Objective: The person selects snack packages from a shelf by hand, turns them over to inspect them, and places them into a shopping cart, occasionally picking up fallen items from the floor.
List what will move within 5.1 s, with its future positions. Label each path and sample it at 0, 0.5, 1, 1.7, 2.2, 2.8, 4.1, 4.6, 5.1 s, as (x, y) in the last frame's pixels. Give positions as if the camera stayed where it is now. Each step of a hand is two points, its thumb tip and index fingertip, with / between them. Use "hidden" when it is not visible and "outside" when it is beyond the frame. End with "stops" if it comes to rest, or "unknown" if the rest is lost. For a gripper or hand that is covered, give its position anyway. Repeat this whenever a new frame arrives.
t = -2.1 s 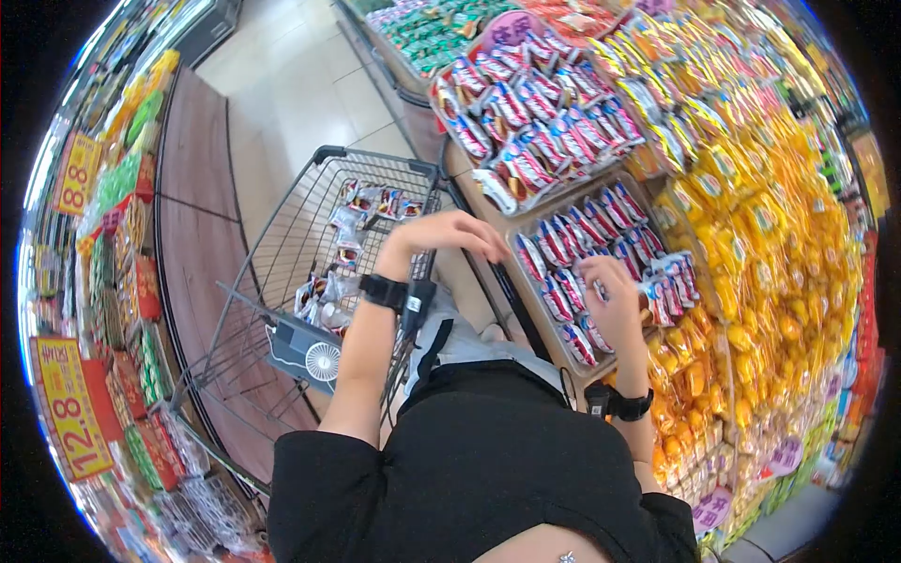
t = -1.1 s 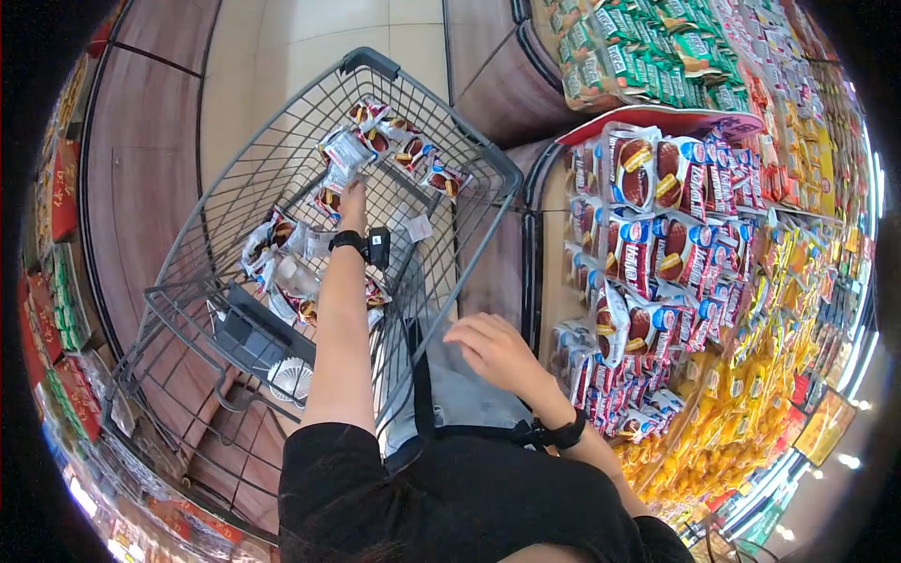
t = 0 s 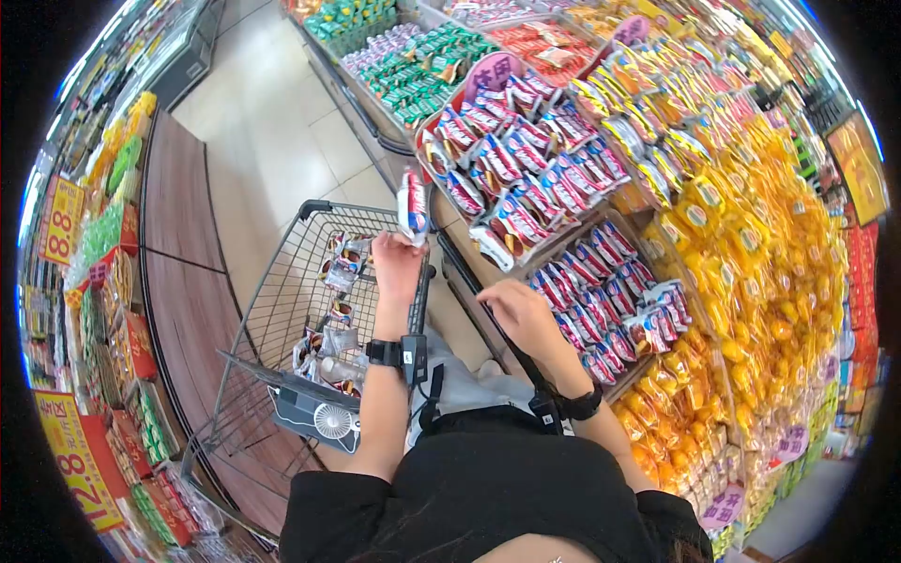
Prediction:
red, white and blue snack cake packet: (412, 205) (598, 291) (643, 329) (646, 347) stops
red, white and blue snack cake packet: hidden hidden hidden hidden hidden hidden (403, 254) (406, 258) (371, 262)
left hand: (381, 232)/(401, 237) (554, 289)/(584, 287) (623, 336)/(625, 322) (623, 342)/(628, 329) (625, 343)/(630, 323) (493, 289)/(518, 280) (392, 251)/(398, 250) (390, 258)/(399, 265) (356, 250)/(354, 262)
right hand: (494, 305)/(484, 295) (614, 316)/(632, 284) (651, 353)/(663, 344) (647, 369)/(662, 361) (647, 370)/(666, 357) (650, 356)/(656, 356) (427, 305)/(417, 296) (453, 314)/(445, 306) (499, 309)/(494, 305)

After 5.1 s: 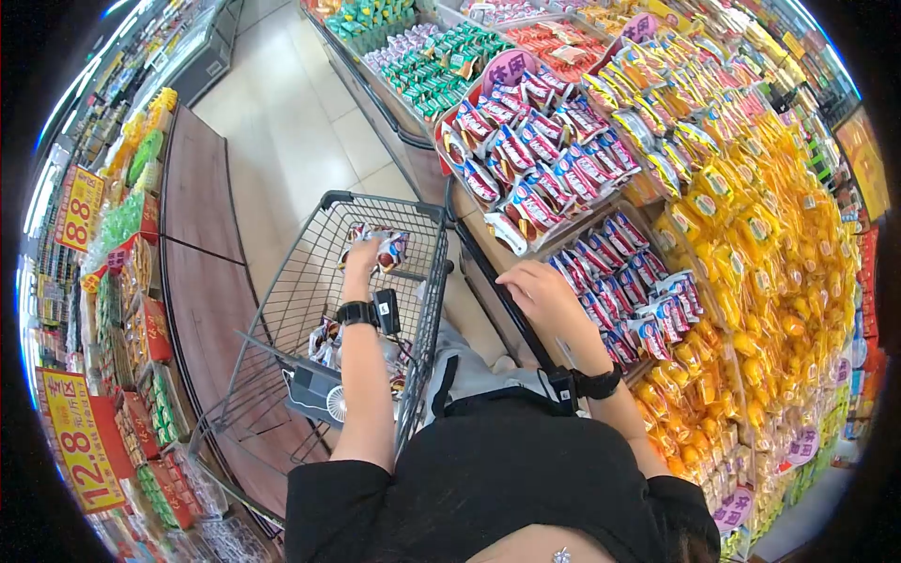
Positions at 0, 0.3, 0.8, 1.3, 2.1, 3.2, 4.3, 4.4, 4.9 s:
red, white and blue snack cake packet: (390, 249) (459, 263) (641, 328) (647, 349) (636, 342) (630, 346) stops
red, white and blue snack cake packet: hidden hidden hidden hidden hidden hidden (374, 242) (375, 244) (413, 182)
left hand: (376, 237)/(373, 249) (417, 255)/(428, 252) (600, 321)/(610, 311) (612, 346)/(615, 338) (611, 348)/(608, 345) (440, 265)/(444, 275) (373, 245)/(375, 240) (372, 246)/(369, 241) (432, 229)/(413, 204)
right hand: (511, 287)/(506, 283) (531, 306)/(538, 273) (628, 343)/(647, 317) (647, 363)/(663, 352) (636, 357)/(650, 345) (553, 286)/(554, 284) (442, 300)/(436, 293) (449, 302)/(443, 296) (571, 325)/(570, 327)

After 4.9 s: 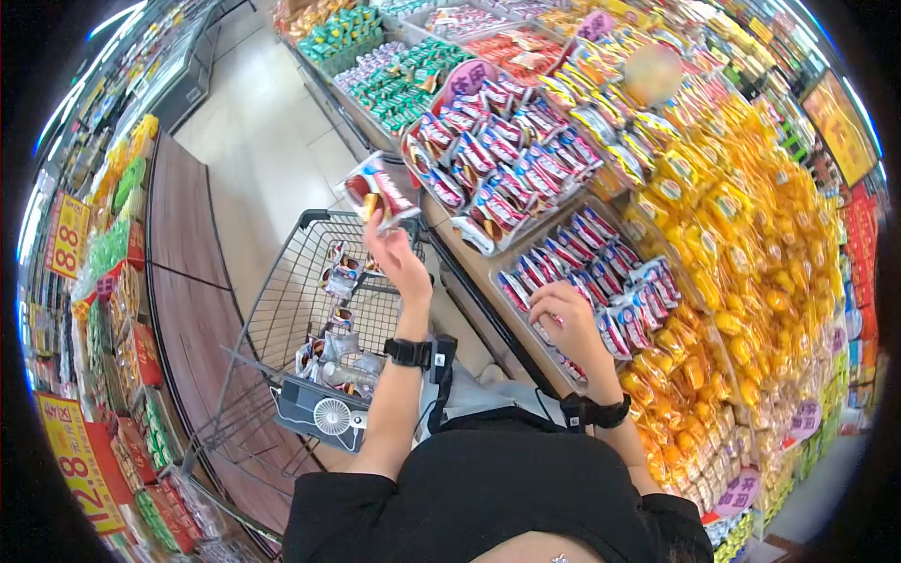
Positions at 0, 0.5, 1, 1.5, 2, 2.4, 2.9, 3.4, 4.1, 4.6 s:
red, white and blue snack cake packet: (379, 191) (618, 290) (600, 346) (593, 349) hidden hidden hidden hidden hidden (592, 357)
red, white and blue snack cake packet: (341, 281) (341, 281) (341, 281) (341, 281) (341, 281) (341, 281) (341, 281) (337, 284) (419, 217) (615, 269)
left hand: (398, 233)/(378, 211) (592, 339)/(611, 316) (579, 346)/(592, 320) (574, 353)/(591, 326) (456, 261)/(462, 251) (362, 267)/(363, 263) (354, 277)/(344, 274) (339, 278)/(338, 277) (417, 231)/(400, 231) (614, 280)/(595, 228)
right hand: (539, 315)/(538, 317) (626, 307)/(633, 289) (602, 360)/(612, 341) (596, 364)/(607, 346) (541, 345)/(541, 323) (461, 322)/(456, 305) (422, 303)/(415, 292) (429, 297)/(424, 288) (554, 290)/(551, 275) (650, 304)/(663, 271)

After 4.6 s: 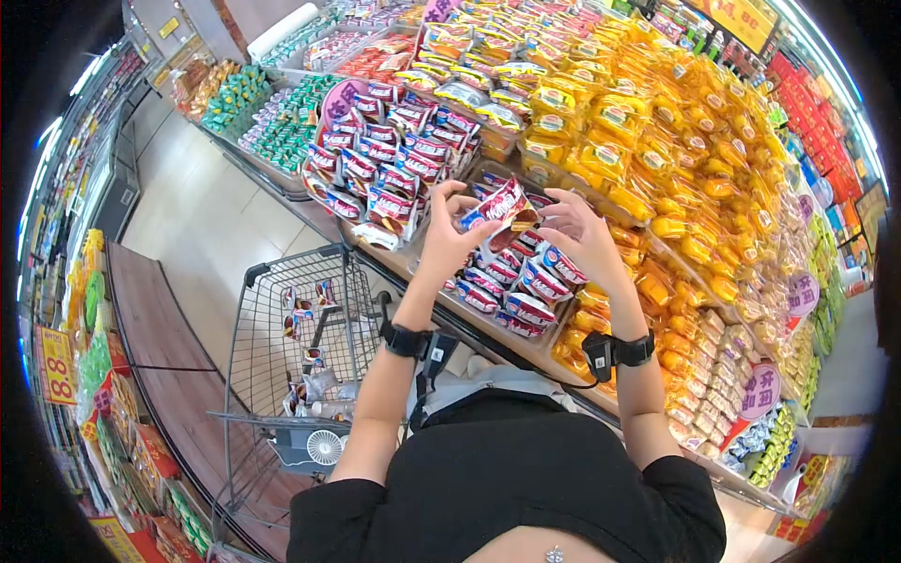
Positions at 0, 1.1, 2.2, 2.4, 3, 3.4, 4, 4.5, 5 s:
red, white and blue snack cake packet: (497, 214) (538, 183) stops
red, white and blue snack cake packet: (325, 293) (325, 293) (325, 293) (325, 293) (325, 293) (325, 293) (321, 292) (334, 306) (275, 258)
left hand: (496, 224)/(463, 184) (536, 184)/(525, 181) (525, 193)/(522, 175) (504, 207)/(506, 194) (345, 297)/(351, 292) (327, 316)/(330, 317) (332, 299)/(328, 294) (341, 299)/(341, 296) (292, 257)/(276, 251)
right hand: (543, 232)/(547, 197) (556, 194)/(555, 188) (549, 193)/(550, 193) (546, 197)/(547, 191) (426, 316)/(415, 306) (389, 337)/(379, 329) (362, 324)/(356, 318) (360, 328)/(353, 323) (380, 303)/(371, 296)

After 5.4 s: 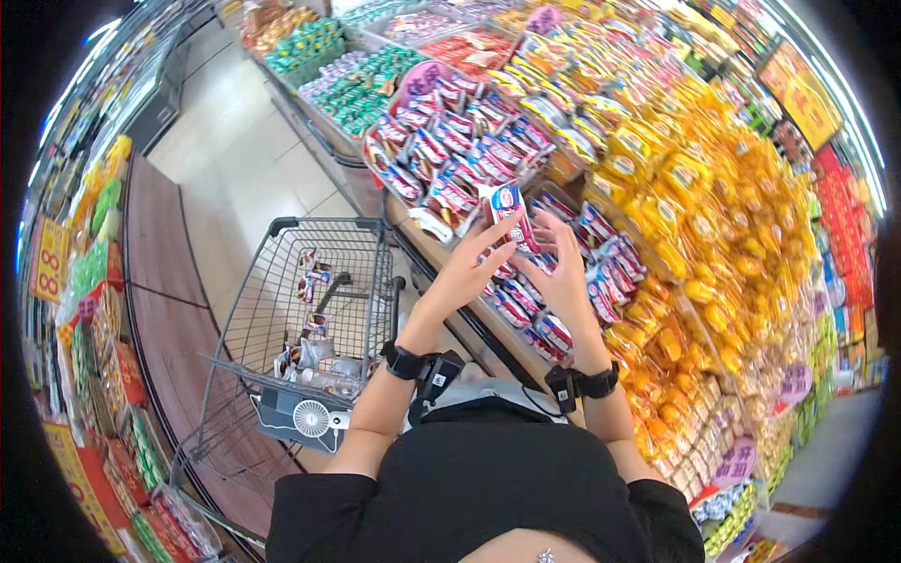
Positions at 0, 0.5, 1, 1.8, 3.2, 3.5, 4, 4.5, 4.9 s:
red, white and blue snack cake packet: (508, 217) (604, 204) (591, 225) (591, 230) stops
red, white and blue snack cake packet: (307, 259) (307, 259) (307, 259) (307, 259) (307, 259) (307, 259) (307, 259) (304, 253) (275, 251)
left hand: (507, 249)/(518, 214) (552, 228)/(548, 189) (577, 235)/(577, 214) (581, 241)/(581, 221) (344, 272)/(349, 276) (329, 292)/(331, 297) (320, 269)/(318, 266) (321, 267)/(318, 260) (283, 253)/(275, 250)
right hand: (517, 258)/(540, 212) (602, 223)/(617, 201) (594, 240)/(602, 221) (603, 244)/(607, 231) (498, 318)/(486, 301) (436, 326)/(424, 313) (384, 294)/(377, 286) (386, 284)/(378, 277) (401, 290)/(391, 281)

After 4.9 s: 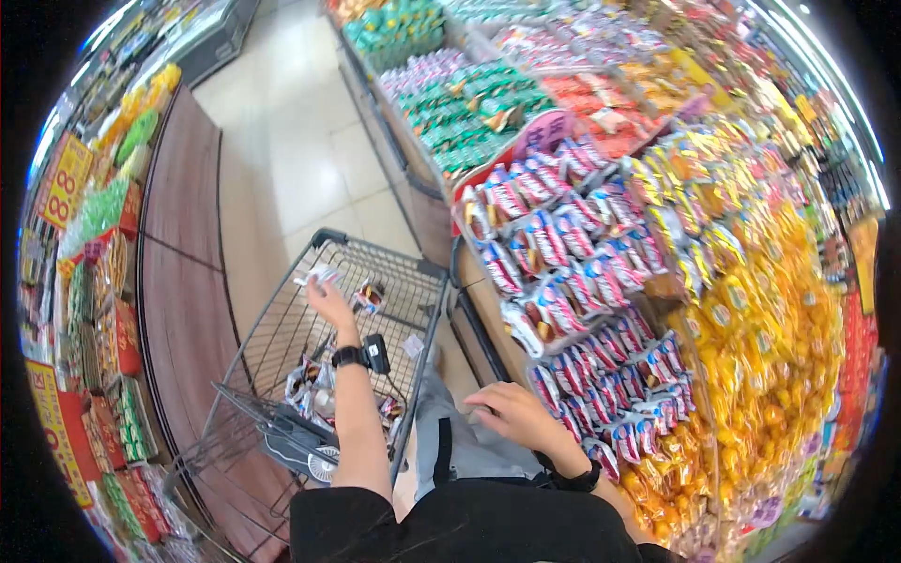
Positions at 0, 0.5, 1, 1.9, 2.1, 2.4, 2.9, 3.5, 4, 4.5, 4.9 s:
red, white and blue snack cake packet: (317, 276) (603, 362) (653, 416) (652, 381) (648, 377) (646, 374) (648, 384) (644, 396) stops
left hand: (326, 281)/(317, 274) (571, 389)/(563, 363) (607, 437)/(634, 441) (623, 396)/(642, 372) (619, 391)/(636, 367) (618, 390)/(632, 367) (594, 378)/(604, 374) (515, 341)/(518, 332) (524, 351)/(506, 336) (468, 344)/(472, 345) (448, 396)/(449, 396)
right hand: (481, 416)/(472, 402) (619, 439)/(621, 406) (643, 439)/(658, 400) (646, 393)/(657, 379) (645, 390)/(652, 380) (647, 381)/(647, 377) (654, 384)/(670, 365) (650, 417)/(654, 408) (640, 418)/(640, 410) (626, 435)/(625, 428) (527, 498)/(521, 491)

